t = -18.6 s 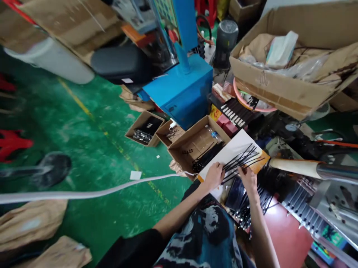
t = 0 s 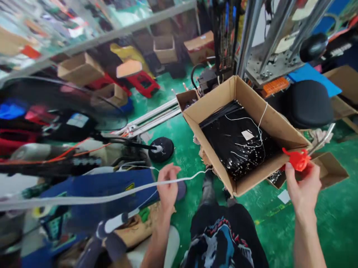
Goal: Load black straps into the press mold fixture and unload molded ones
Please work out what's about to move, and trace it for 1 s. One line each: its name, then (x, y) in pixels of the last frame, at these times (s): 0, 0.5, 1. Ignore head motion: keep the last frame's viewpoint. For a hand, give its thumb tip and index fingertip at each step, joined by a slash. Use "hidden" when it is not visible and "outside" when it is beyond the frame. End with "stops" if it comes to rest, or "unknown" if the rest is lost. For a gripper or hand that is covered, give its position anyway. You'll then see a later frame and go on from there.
red plastic air gun: (298, 159) (297, 167) (291, 166)
white paper label: (247, 135) (247, 134) (244, 123)
left hand: (174, 170)/(175, 165) (242, 133)/(238, 136) (239, 123)/(232, 124)
right hand: (286, 165)/(300, 161) (278, 163)/(301, 164) (280, 163)/(287, 166)

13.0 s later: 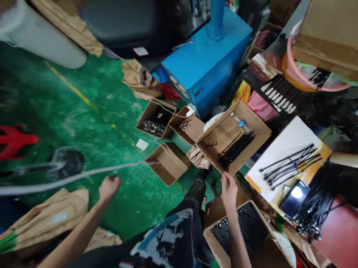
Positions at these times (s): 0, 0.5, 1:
right hand: (224, 177)/(223, 173) (232, 143)/(234, 144) (229, 144)/(234, 145)

